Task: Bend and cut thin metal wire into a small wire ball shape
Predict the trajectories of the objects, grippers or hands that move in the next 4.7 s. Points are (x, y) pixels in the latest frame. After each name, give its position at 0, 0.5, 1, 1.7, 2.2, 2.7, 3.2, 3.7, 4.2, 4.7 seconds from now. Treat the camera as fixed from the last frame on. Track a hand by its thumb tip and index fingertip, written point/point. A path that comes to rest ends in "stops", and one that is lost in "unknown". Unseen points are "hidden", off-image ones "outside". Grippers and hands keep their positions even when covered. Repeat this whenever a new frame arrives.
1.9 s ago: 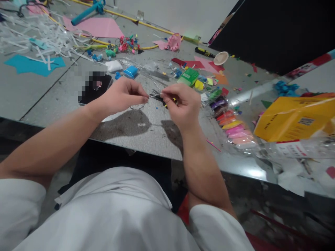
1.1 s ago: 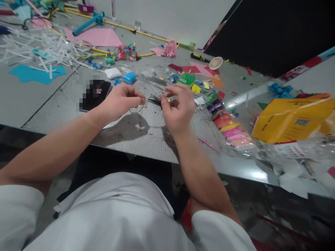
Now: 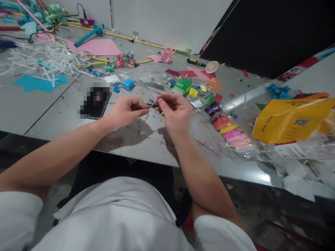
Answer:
thin silver wire with bent loops: (147, 107) (145, 112) (144, 114) (144, 113) (146, 111) (146, 111) (146, 109) (146, 110) (145, 110) (139, 107)
left hand: (154, 113)/(146, 112) (153, 113)/(147, 108) (154, 110)/(147, 110) (150, 114)/(143, 110) (150, 115)/(144, 111) (150, 114)/(145, 111) (148, 112)/(144, 110) (147, 112)/(144, 109) (147, 112)/(145, 108) (141, 112)/(146, 107)
right hand: (155, 97)/(159, 96) (157, 98)/(163, 95) (163, 95)/(166, 95) (156, 98)/(165, 98) (156, 99)/(164, 97) (158, 99)/(163, 96) (155, 97)/(163, 99) (155, 95)/(159, 99) (155, 98)/(157, 102) (152, 97)/(161, 99)

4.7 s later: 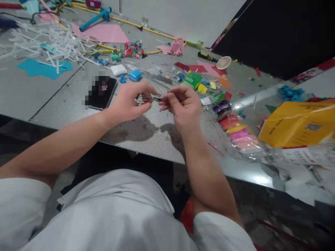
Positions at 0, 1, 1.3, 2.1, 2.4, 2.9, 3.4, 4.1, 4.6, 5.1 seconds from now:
thin silver wire with bent loops: (147, 99) (147, 99) (147, 100) (149, 97) (152, 95) (153, 101) (152, 104) (149, 105) (152, 107) (151, 117)
left hand: (148, 105)/(154, 100) (148, 104)/(151, 105) (149, 103)/(151, 105) (149, 98)/(153, 100) (154, 96)/(153, 97) (161, 98)/(154, 100) (161, 100)/(150, 103) (162, 95)/(149, 103) (164, 102)/(149, 109) (167, 121)/(148, 120)
right hand: (162, 89)/(170, 92) (164, 97)/(165, 93) (159, 101)/(154, 98) (158, 99)/(156, 101) (159, 94)/(158, 100) (158, 93)/(167, 100) (154, 92)/(164, 97) (154, 94)/(158, 100) (149, 99)/(156, 105) (157, 117)/(155, 117)

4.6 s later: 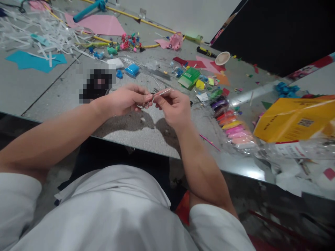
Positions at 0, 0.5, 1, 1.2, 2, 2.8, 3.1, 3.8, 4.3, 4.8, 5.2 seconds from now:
thin silver wire with bent loops: (149, 102) (148, 112) (146, 104) (146, 103) (144, 97) (146, 99) (145, 101) (141, 104) (141, 102) (144, 100) (142, 97)
left hand: (161, 97)/(146, 104) (163, 116)/(145, 115) (146, 105)/(143, 108) (146, 104)/(142, 108) (145, 98)/(143, 100) (147, 103)/(143, 103) (148, 107)/(141, 107) (157, 104)/(140, 106) (156, 102)/(143, 103) (148, 104)/(148, 100) (145, 104)/(146, 96)
right hand: (146, 94)/(153, 100) (154, 112)/(152, 112) (145, 108)/(155, 107) (148, 106)/(154, 106) (149, 101)/(156, 103) (152, 107)/(152, 106) (154, 108)/(150, 107) (157, 99)/(152, 104) (158, 98)/(153, 100) (154, 104)/(153, 108) (150, 108)/(153, 110)

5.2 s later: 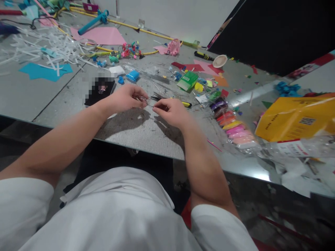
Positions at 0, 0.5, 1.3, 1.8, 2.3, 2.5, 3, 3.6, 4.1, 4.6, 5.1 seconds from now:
left hand: (146, 107)/(146, 100) (147, 102)/(143, 94) (148, 100)/(142, 92) (147, 101)/(144, 94) (149, 104)/(145, 95) (151, 105)/(148, 97) (149, 104)/(145, 97) (147, 106)/(140, 95) (144, 96)/(140, 92) (147, 99)/(141, 93) (146, 101)/(133, 91)
right hand: (150, 110)/(153, 112) (156, 106)/(163, 104) (159, 103)/(160, 101) (155, 102)/(161, 101) (154, 107)/(157, 101) (149, 106)/(155, 108) (150, 106)/(156, 109) (147, 103)/(155, 107) (154, 102)/(160, 99) (160, 94)/(166, 95) (156, 96)/(165, 97)

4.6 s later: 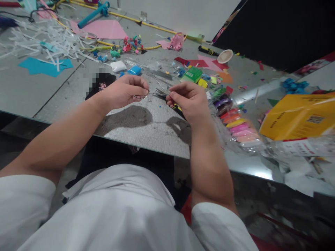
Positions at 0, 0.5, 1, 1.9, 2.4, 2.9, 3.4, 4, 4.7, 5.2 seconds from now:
thin silver wire with bent loops: (147, 93) (146, 94) (146, 92) (146, 96) (146, 100) (148, 96) (147, 98) (144, 98) (143, 109) (140, 93)
left hand: (150, 95)/(144, 89) (148, 98)/(135, 87) (151, 99)/(140, 86) (149, 104)/(143, 93) (147, 109)/(145, 100) (153, 104)/(151, 99) (146, 105)/(148, 102) (147, 107)/(145, 101) (141, 118)/(140, 111) (143, 106)/(141, 99)
right hand: (163, 91)/(169, 92) (159, 92)/(168, 93) (150, 99)/(160, 105) (146, 102)/(157, 110) (149, 106)/(157, 111) (149, 103)/(158, 108) (147, 105)/(158, 111) (147, 105)/(158, 111) (139, 123)/(147, 124) (145, 115)/(152, 115)

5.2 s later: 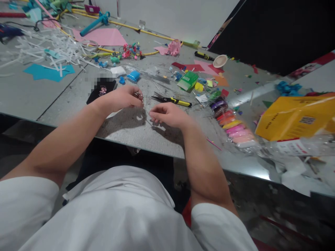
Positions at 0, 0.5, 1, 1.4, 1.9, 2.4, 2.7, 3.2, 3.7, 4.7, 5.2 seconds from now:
thin silver wire with bent loops: (139, 96) (138, 94) (139, 93) (138, 90) (136, 88) (137, 90) (138, 91) (139, 94) (140, 93) (145, 102) (155, 101)
left hand: (142, 108)/(140, 102) (143, 99)/(136, 94) (143, 99)/(140, 95) (145, 98)/(139, 94) (147, 97)/(134, 92) (145, 99)/(134, 95) (145, 100)/(140, 94) (150, 105)/(143, 100) (150, 99)/(144, 99) (158, 110)/(148, 106) (155, 107)/(151, 106)
right hand: (143, 118)/(150, 117) (152, 106)/(152, 109) (152, 106)/(153, 109) (152, 104)/(155, 103) (156, 106)/(155, 101) (160, 104)/(157, 101) (162, 102)/(158, 101) (162, 100)/(158, 104) (157, 102)/(157, 100) (163, 98)/(159, 100) unknown

